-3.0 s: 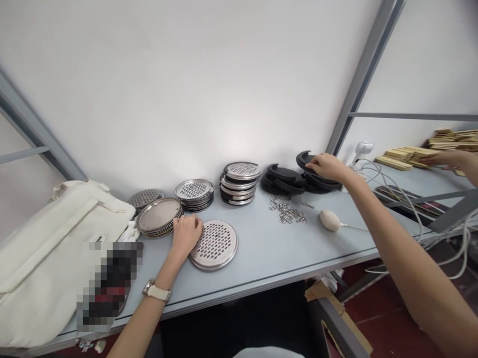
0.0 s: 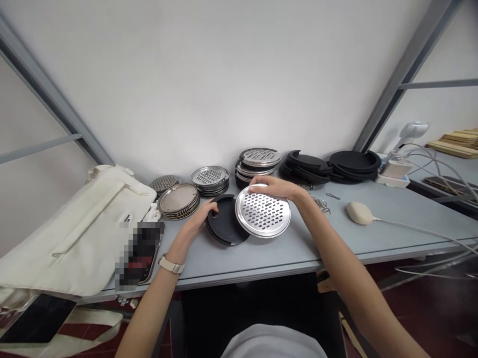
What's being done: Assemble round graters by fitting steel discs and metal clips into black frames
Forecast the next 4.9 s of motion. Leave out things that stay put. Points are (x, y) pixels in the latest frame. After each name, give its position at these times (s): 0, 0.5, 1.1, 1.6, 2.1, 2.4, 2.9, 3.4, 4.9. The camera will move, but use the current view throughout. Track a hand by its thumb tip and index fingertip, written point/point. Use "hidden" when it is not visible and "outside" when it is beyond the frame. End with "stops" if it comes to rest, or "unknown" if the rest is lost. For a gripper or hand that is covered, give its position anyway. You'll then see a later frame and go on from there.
perforated steel grater disc: (263, 211) (250, 219) (244, 221) (243, 221) (239, 220) (240, 220) (239, 220) (233, 220) (232, 219)
right hand: (250, 189)/(250, 191) (241, 200)/(248, 201) (249, 210)/(252, 200) (267, 232)/(247, 200) (261, 233)/(242, 201) (259, 234)/(241, 201) (257, 236)/(242, 201) (244, 240)/(236, 202) (251, 233)/(238, 192)

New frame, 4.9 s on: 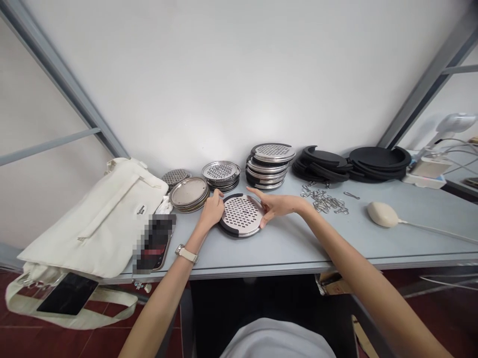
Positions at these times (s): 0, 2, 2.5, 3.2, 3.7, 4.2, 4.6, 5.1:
black round plastic frame: (234, 218) (244, 225) stops
small metal clip: hidden hidden hidden (270, 191) (253, 190) (255, 194) (252, 192) (257, 193)
left hand: (218, 199)/(225, 196) (236, 226)/(245, 223) (258, 202)/(263, 205) (254, 198)/(255, 199) (252, 194)/(250, 200) (255, 198)/(251, 200) (251, 192)/(250, 198) (249, 194)/(250, 199)

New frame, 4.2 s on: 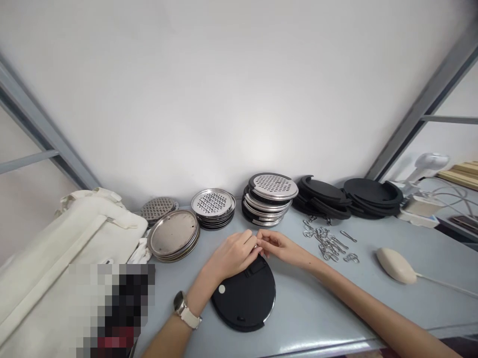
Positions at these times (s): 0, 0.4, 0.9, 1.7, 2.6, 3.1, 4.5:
small metal clip: (258, 244) (254, 240) (260, 242) (260, 260) (256, 258) stops
left hand: (259, 249)/(253, 251) (253, 242)/(251, 247) (250, 242)/(251, 247) (260, 270)/(252, 268) (256, 267)/(250, 269) (256, 272)/(257, 262) (258, 272)/(257, 262)
right hand: (259, 239)/(260, 248) (256, 238)/(259, 250) (259, 236)/(268, 251) (263, 259)/(271, 266) (258, 257)/(268, 263) (258, 262)/(265, 268) (262, 265)/(266, 272)

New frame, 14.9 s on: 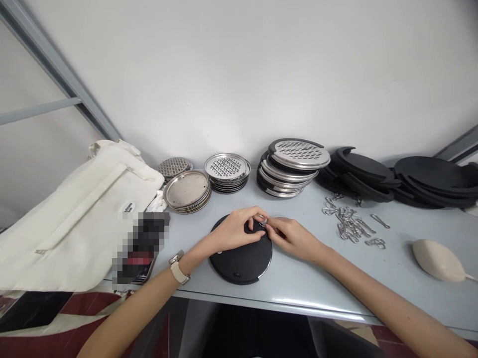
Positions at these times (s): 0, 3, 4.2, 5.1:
right hand: (267, 229)/(269, 236) (271, 228)/(281, 238) (269, 227)/(279, 237) (267, 227)/(276, 235)

